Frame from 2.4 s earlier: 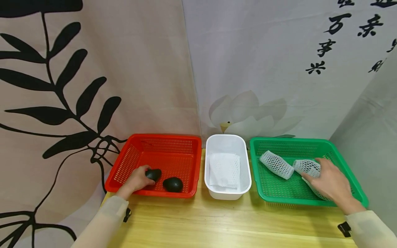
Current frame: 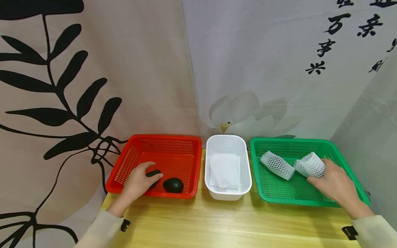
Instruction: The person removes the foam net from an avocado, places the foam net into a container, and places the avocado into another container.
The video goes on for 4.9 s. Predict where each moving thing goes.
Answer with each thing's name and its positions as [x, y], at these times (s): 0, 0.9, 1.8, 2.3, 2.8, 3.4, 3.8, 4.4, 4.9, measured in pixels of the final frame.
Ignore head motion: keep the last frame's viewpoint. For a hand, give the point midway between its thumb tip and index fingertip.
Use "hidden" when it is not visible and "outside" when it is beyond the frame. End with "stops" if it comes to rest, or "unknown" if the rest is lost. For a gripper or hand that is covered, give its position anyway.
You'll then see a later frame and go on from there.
dark green avocado: [315, 169] [296, 177] [265, 198] [253, 209] [242, 218] [236, 221] stops
white foam net: [313, 166] [292, 174] [262, 196] [250, 208] [239, 217] [233, 221] [234, 220] [238, 221] [239, 221]
left hand: [156, 170] [167, 173] [183, 187] [193, 200] [203, 213] [206, 217] [208, 217] [210, 218] [216, 218]
right hand: [310, 169] [287, 175] [258, 194] [246, 206] [236, 214] [230, 219] [230, 220] [240, 221] [241, 222]

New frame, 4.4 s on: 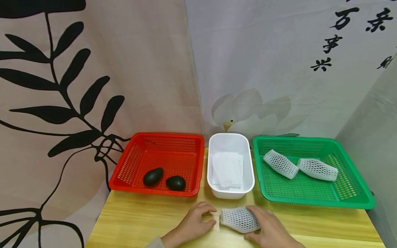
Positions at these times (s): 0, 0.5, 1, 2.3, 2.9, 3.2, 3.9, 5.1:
dark green avocado: [242, 220] [242, 220] [240, 220] [233, 224] [230, 224] [229, 223] [221, 217] [195, 198]
white foam net: [240, 220] [241, 220] [241, 220] [239, 225] [238, 225] [238, 224] [244, 220] [255, 189]
left hand: [212, 216] [218, 217] [221, 217] [231, 226] [229, 226] [227, 226] [219, 219] [192, 199]
right hand: [242, 220] [244, 221] [244, 222] [243, 227] [245, 226] [246, 226] [256, 222] [265, 198]

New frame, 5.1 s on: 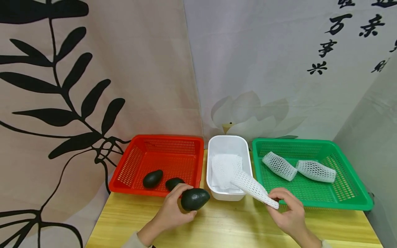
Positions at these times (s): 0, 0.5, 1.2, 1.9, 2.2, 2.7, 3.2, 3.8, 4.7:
dark green avocado: [195, 199] [181, 184] [170, 168] [171, 163] [171, 163] [172, 163] [175, 165] stops
white foam net: [253, 188] [250, 172] [239, 160] [230, 160] [227, 164] [232, 169] stops
white foam net: [280, 166] [280, 166] [280, 166] [280, 166] [280, 166] [280, 166] [280, 166] [280, 166] [271, 161]
left hand: [192, 200] [179, 185] [170, 169] [170, 164] [170, 163] [170, 163] [172, 165] stops
right hand: [264, 199] [261, 184] [249, 172] [234, 164] [232, 169] [226, 176] [227, 174] [248, 157] [268, 158]

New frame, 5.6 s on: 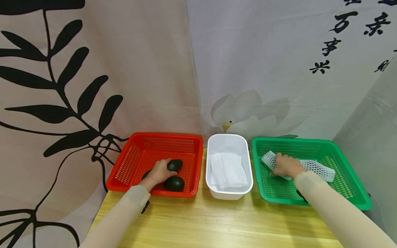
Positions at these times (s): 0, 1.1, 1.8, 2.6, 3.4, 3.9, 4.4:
dark green avocado: [278, 165] [279, 160] [277, 156] [275, 165] [261, 186] [253, 199] [247, 211]
white foam net: [271, 161] [273, 158] [275, 156] [273, 164] [258, 185] [251, 199] [245, 212]
left hand: [170, 164] [170, 161] [174, 158] [178, 163] [187, 175] [194, 184] [202, 197]
right hand: [270, 165] [274, 161] [274, 157] [271, 165] [257, 185] [249, 198] [244, 211]

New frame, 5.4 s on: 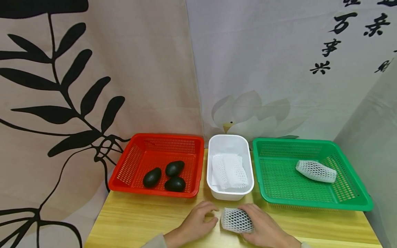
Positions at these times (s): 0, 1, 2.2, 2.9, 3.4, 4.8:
dark green avocado: [239, 220] [244, 225] [234, 225] [229, 223] [222, 219] [199, 197]
white foam net: [238, 220] [243, 225] [243, 226] [245, 224] [248, 218] [248, 174]
left hand: [214, 214] [223, 222] [230, 228] [227, 222] [221, 221] [197, 198]
right hand: [235, 219] [243, 222] [242, 226] [248, 222] [253, 217] [250, 176]

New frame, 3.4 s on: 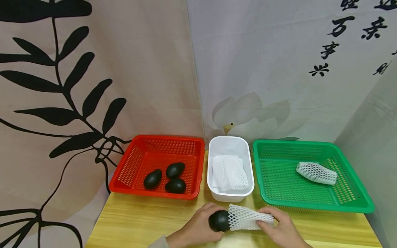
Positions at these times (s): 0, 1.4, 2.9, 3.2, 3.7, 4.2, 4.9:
dark green avocado: [223, 220] [200, 198] [168, 177] [167, 177] [164, 175] [156, 170] [143, 165]
white foam net: [248, 218] [247, 173] [227, 165] [226, 172] stops
left hand: [221, 222] [198, 199] [168, 178] [166, 177] [164, 175] [155, 170] [142, 164]
right hand: [253, 219] [251, 177] [225, 165] [216, 173] [216, 176] [229, 173] [256, 168]

